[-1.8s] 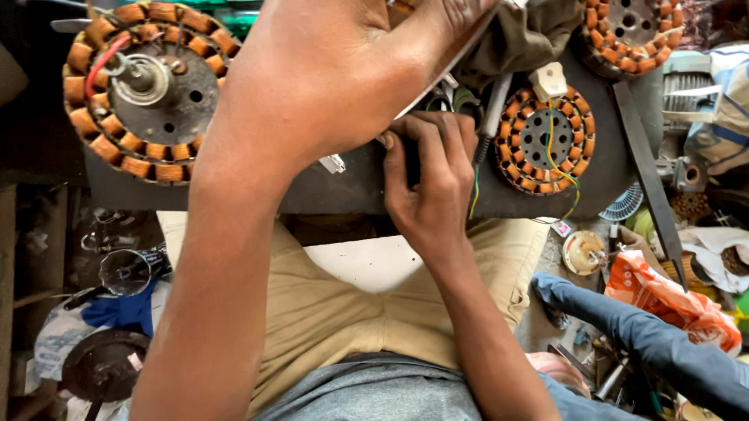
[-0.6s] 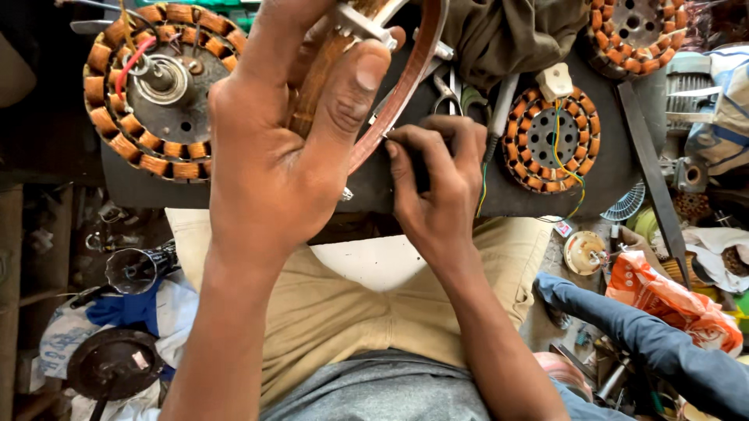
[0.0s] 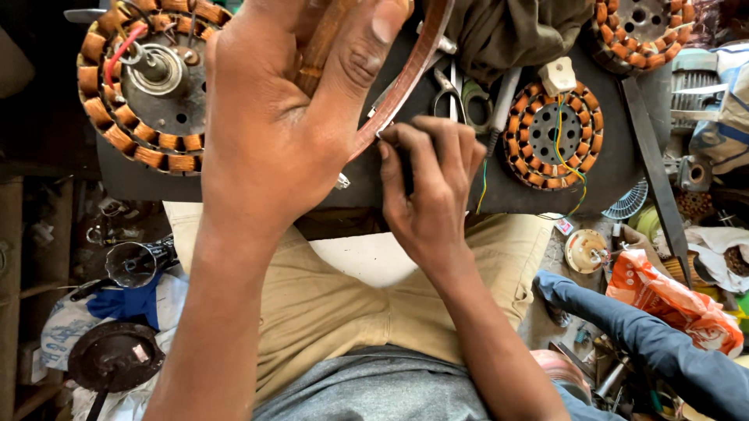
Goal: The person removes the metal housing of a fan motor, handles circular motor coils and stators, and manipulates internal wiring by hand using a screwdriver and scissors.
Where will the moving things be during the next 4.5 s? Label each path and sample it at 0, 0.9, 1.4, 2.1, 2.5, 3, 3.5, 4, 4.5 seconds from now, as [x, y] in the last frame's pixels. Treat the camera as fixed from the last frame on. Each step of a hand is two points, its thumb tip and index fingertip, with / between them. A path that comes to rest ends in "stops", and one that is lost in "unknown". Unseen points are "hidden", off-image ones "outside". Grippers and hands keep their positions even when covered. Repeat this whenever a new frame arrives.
rusty metal rotor ring with white brackets: [374, 58] [378, 68] [381, 64] [384, 58] [377, 59] [390, 65] [398, 66] [396, 70] [393, 59]
left hand: [369, 35]/[372, 9] [374, 36]/[389, 21] [379, 35]/[397, 21] [391, 51]/[390, 32] [415, 52]/[415, 16] [405, 59]/[403, 29] [403, 75]/[396, 9] [404, 77]/[390, 11] [406, 65]/[381, 12]

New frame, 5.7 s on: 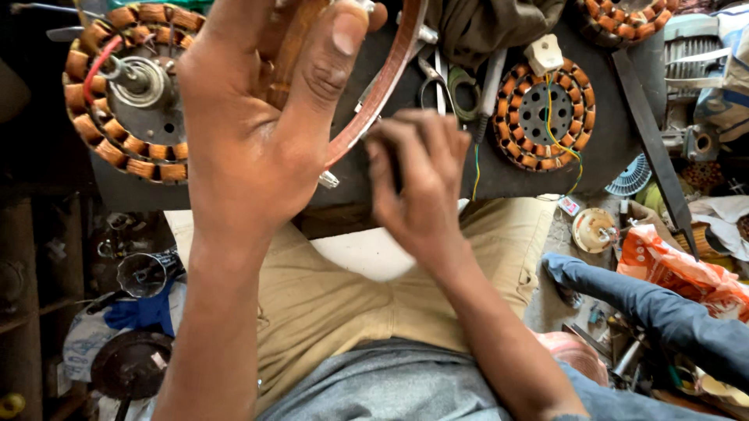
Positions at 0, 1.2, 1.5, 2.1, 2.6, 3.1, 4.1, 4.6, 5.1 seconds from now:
rusty metal rotor ring with white brackets: [342, 61] [347, 52] [349, 54] [356, 55] [371, 55] [377, 40] [315, 109] [324, 107] [344, 122]
small thin metal blade: hidden hidden [345, 160] [363, 143] [376, 144] [364, 151] [341, 163] hidden hidden
left hand: [346, 39]/[334, 14] [347, 42]/outside [352, 34]/[341, 0] [354, 47]/outside [384, 72]/outside [399, 54]/outside [290, 188]/[272, 114] [327, 166]/[298, 111] [362, 155]/[338, 104]
right hand: [373, 148]/[376, 133] [370, 153]/[373, 137] [353, 171]/[357, 155] [368, 154]/[372, 139] [384, 154]/[389, 140] [382, 145]/[386, 125] [348, 175]/[350, 155] [355, 169]/[361, 155] [363, 181]/[371, 150]

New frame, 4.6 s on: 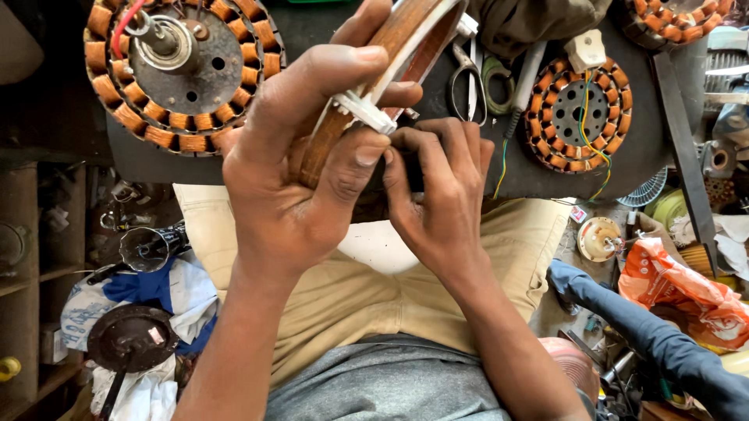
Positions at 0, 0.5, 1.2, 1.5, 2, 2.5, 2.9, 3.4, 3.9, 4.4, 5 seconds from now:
rusty metal rotor ring with white brackets: [380, 80] [399, 98] [390, 104] [386, 105] [393, 109] [385, 116] [388, 109] [389, 115] [395, 111] [382, 120] [402, 109]
left hand: [377, 145]/[352, 82] [414, 136]/[395, 78] [385, 192]/[360, 128] [395, 219]/[374, 172] [406, 232]/[380, 193] [402, 246]/[367, 218] [406, 241]/[371, 213] [401, 235]/[371, 204] [409, 242]/[393, 199] [392, 251]/[370, 208] [412, 244]/[395, 195]
right hand: [388, 153]/[396, 139] [395, 166]/[407, 135] [402, 158]/[407, 149] [405, 154]/[411, 147] [398, 154]/[406, 146] [401, 148]/[407, 141] [399, 149]/[406, 140] [403, 147]/[409, 140] [403, 155]/[409, 145] [406, 157]/[411, 147] [394, 169]/[409, 150]

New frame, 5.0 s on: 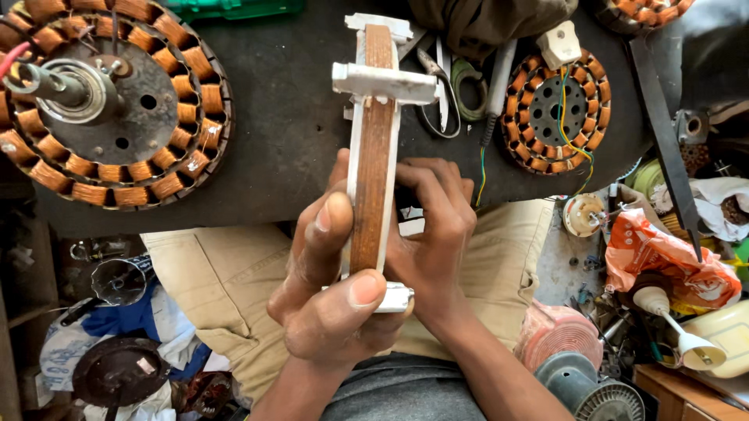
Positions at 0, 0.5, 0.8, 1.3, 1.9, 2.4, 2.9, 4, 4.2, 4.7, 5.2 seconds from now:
rusty metal rotor ring with white brackets: [373, 158] [370, 158] [361, 159] [362, 155] [369, 149] [362, 156] [378, 159] [340, 153] stops
small thin metal blade: hidden hidden hidden hidden hidden hidden hidden [368, 171] [365, 186] [366, 177] [366, 179]
left hand: [401, 310]/[375, 265] [393, 318]/[369, 272] [382, 316]/[351, 270] [383, 307]/[356, 265] [396, 302]/[368, 260] [392, 297]/[366, 257] [407, 305]/[387, 262] [359, 292]/[325, 245] [348, 288]/[316, 242] [354, 290]/[318, 246] [361, 291]/[328, 246]
right hand: [373, 197]/[387, 177] [384, 183]/[391, 171] [380, 187]/[386, 173] [379, 187]/[385, 173] [379, 190]/[386, 173] [377, 185]/[384, 175] [371, 195]/[389, 174] [381, 177]/[380, 166] [377, 193]/[375, 180] [380, 185]/[379, 174] [378, 186]/[379, 178]

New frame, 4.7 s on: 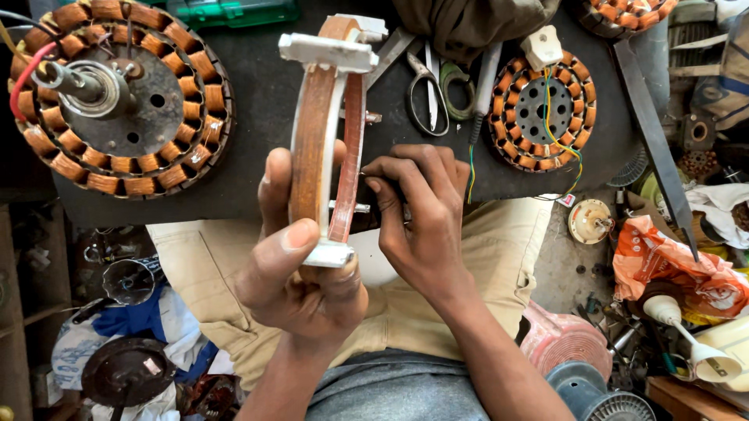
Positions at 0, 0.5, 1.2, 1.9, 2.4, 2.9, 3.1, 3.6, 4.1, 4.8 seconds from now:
rusty metal rotor ring with white brackets: [328, 140] [330, 142] [369, 134] [334, 138] [334, 141] [330, 138] [333, 138] [333, 136] [333, 136] [321, 138]
small thin metal blade: [362, 173] [361, 175] [355, 178] [347, 181] [344, 183] [339, 189] hidden hidden hidden [356, 168]
left hand: [344, 268]/[310, 226] [350, 268]/[320, 227] [378, 258]/[354, 207] [303, 253]/[281, 153] [312, 244]/[288, 151] [312, 238]/[286, 149] [314, 238]/[283, 152] [311, 240]/[283, 151] [313, 233]/[283, 153] [276, 221]/[243, 141]
right hand: [375, 181]/[374, 170] [373, 182]/[374, 174] [366, 188]/[371, 170] [359, 189]/[359, 176] [354, 193]/[356, 178] [350, 200]/[350, 185] [354, 193]/[356, 175] [358, 187]/[360, 172] [363, 188]/[362, 175] [364, 177]/[366, 164]

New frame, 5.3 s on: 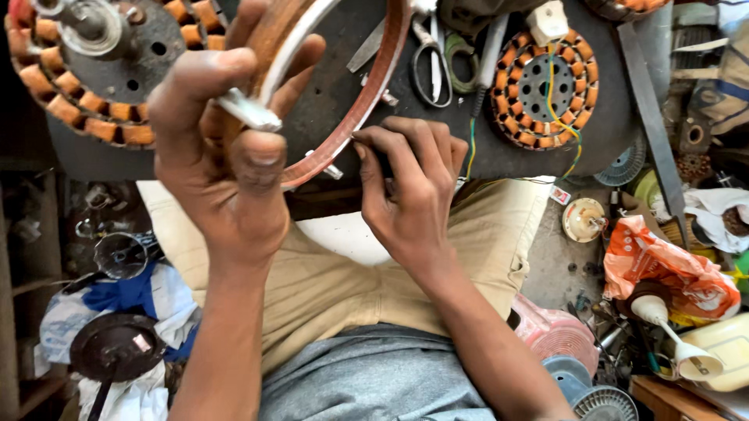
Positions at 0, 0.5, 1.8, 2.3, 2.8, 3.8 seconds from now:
small thin metal blade: [352, 137] [348, 145] [340, 148] hidden hidden [371, 125]
left hand: [270, 152]/[242, 76] [281, 169]/[254, 84] [286, 166]/[255, 73] [289, 161]/[258, 73] [315, 161]/[282, 78] [274, 150]/[246, 66]
right hand: [365, 150]/[363, 132] [358, 156]/[357, 141] [349, 158]/[351, 142] [352, 156]/[354, 141] [353, 151]/[356, 132] [380, 135]/[386, 125]

